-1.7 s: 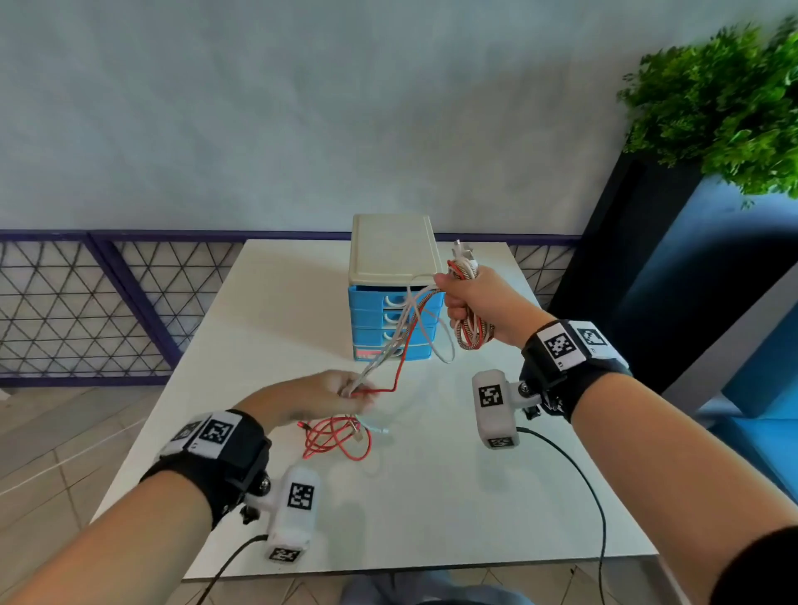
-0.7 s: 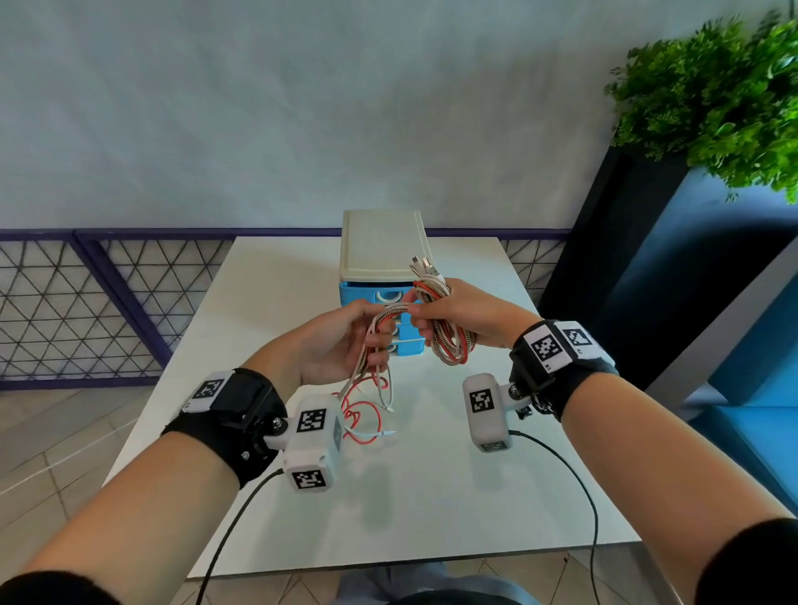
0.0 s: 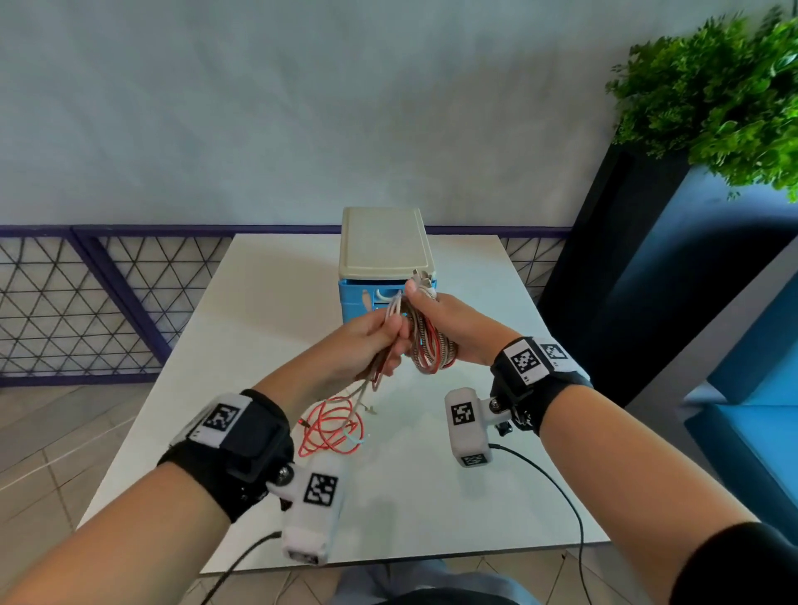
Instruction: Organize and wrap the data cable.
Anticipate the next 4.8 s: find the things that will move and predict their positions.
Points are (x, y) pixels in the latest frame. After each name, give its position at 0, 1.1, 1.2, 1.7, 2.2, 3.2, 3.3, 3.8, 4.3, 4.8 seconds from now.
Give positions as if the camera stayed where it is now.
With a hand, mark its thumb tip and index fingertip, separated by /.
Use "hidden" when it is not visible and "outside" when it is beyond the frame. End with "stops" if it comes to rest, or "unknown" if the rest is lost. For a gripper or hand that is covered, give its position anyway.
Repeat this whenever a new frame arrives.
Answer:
bundle of red and white data cables: (426, 332) (423, 314) (420, 315) (445, 322) (462, 312) (410, 351) (408, 357) (413, 360) (427, 344) (409, 343)
left hand: (403, 313)/(405, 337) (424, 361)/(420, 394) (422, 358)/(412, 389) (414, 374)/(400, 390) (376, 349)/(392, 379) (397, 344)/(381, 315) (400, 353)/(384, 316) (397, 359)/(381, 338) (336, 308)/(369, 340) (385, 320)/(395, 321)
right hand: (403, 283)/(397, 323) (415, 264)/(412, 287) (416, 261)/(409, 287) (440, 265)/(438, 290) (457, 251)/(455, 276) (374, 319)/(363, 332) (370, 327)/(361, 341) (368, 333)/(378, 355) (406, 311)/(404, 315) (393, 295)/(387, 321)

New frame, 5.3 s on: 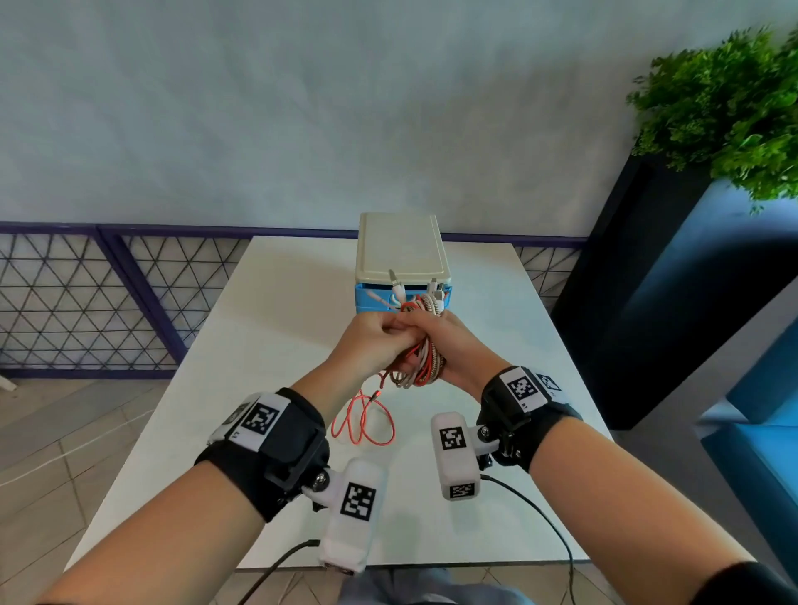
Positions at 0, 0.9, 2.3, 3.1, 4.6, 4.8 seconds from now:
bundle of red and white data cables: (420, 347) (436, 332) (432, 364) (450, 347) (442, 334) (474, 306)
left hand: (422, 324)/(422, 332) (411, 326)/(402, 335) (435, 348)/(430, 360) (412, 354)/(402, 351) (431, 329)/(426, 354) (418, 369)/(404, 394)
right hand: (397, 319)/(393, 328) (414, 314)/(412, 315) (407, 339)/(403, 352) (428, 336)/(428, 334) (420, 305)/(427, 317) (461, 273)/(466, 286)

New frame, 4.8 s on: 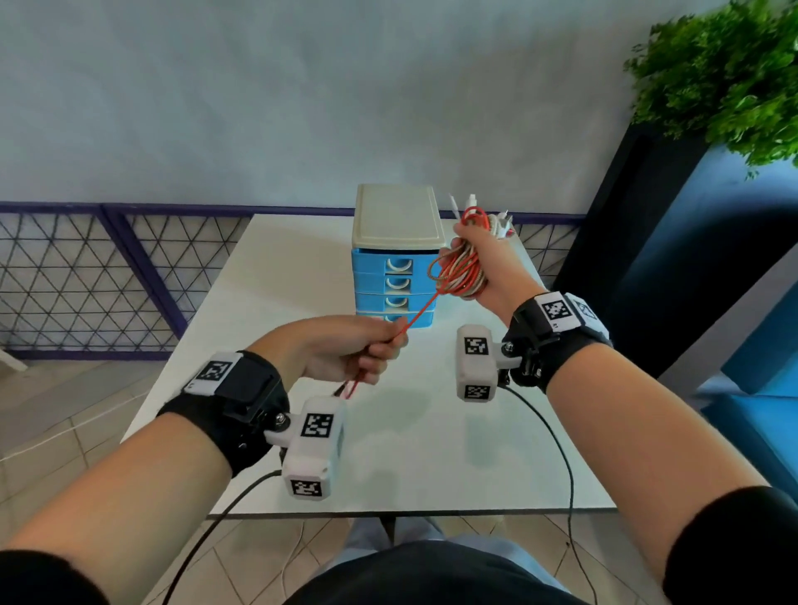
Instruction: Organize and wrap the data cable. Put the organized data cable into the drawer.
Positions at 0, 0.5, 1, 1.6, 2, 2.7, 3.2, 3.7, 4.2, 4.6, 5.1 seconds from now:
bundle of red and white data cables: (464, 258) (445, 293) (430, 313) (433, 313) (458, 287) (438, 321) (420, 320) (427, 313) (422, 340) (393, 317) (401, 314)
left hand: (409, 318)/(395, 340) (404, 289)/(402, 302) (410, 272)/(409, 291) (439, 293)/(437, 309) (407, 336)/(399, 360) (397, 293)/(391, 314) (406, 313)/(416, 301) (378, 312)/(389, 252) (403, 314)/(417, 294) (386, 308)/(397, 287) (392, 330)/(400, 313)
right hand: (452, 229)/(457, 241) (418, 280)/(421, 280) (407, 303)/(404, 295) (410, 256)/(402, 302) (449, 271)/(451, 275) (409, 306)/(412, 306) (392, 307)/(383, 305) (402, 309)/(400, 313) (394, 333)/(388, 332) (370, 362)/(406, 284) (408, 316)/(408, 308)

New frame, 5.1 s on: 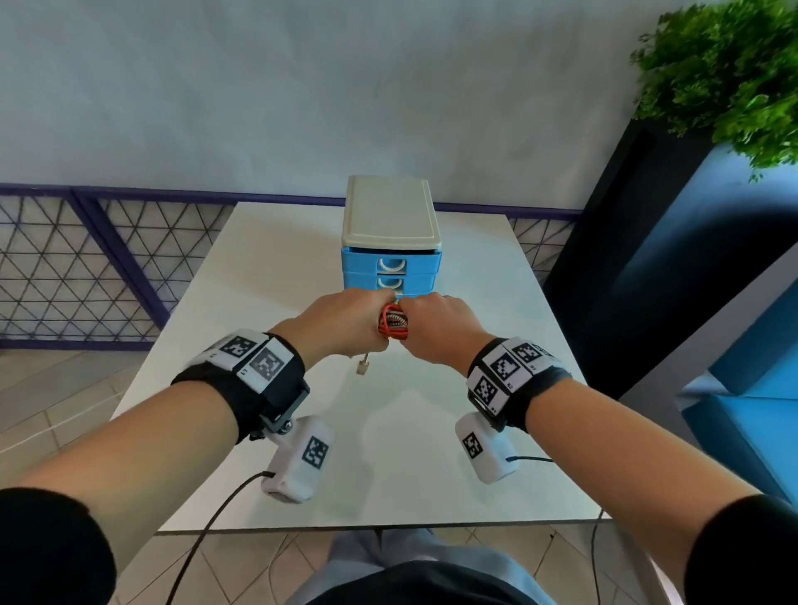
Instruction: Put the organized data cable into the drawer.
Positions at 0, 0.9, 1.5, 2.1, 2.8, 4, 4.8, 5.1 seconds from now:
bundle of red and white data cables: (394, 321) (404, 261) (398, 274) (385, 270) (382, 267) (383, 275) (380, 263) (384, 260)
blue plastic drawer: (391, 263) (381, 273) (379, 281) (379, 281) (379, 281) (379, 281) (378, 264) (381, 258)
left hand: (384, 339)/(393, 320) (369, 277)/(367, 255) (347, 251)/(361, 246) (368, 282)/(380, 284) (371, 276)/(376, 277) (384, 317)/(383, 242) (383, 290)/(389, 243) (382, 281)/(392, 244)
right hand: (401, 323)/(402, 313) (423, 285)/(419, 278) (434, 284)/(429, 256) (408, 289)/(429, 273) (381, 287)/(408, 257) (396, 293)/(390, 261) (395, 271)/(393, 265) (399, 237)/(393, 244)

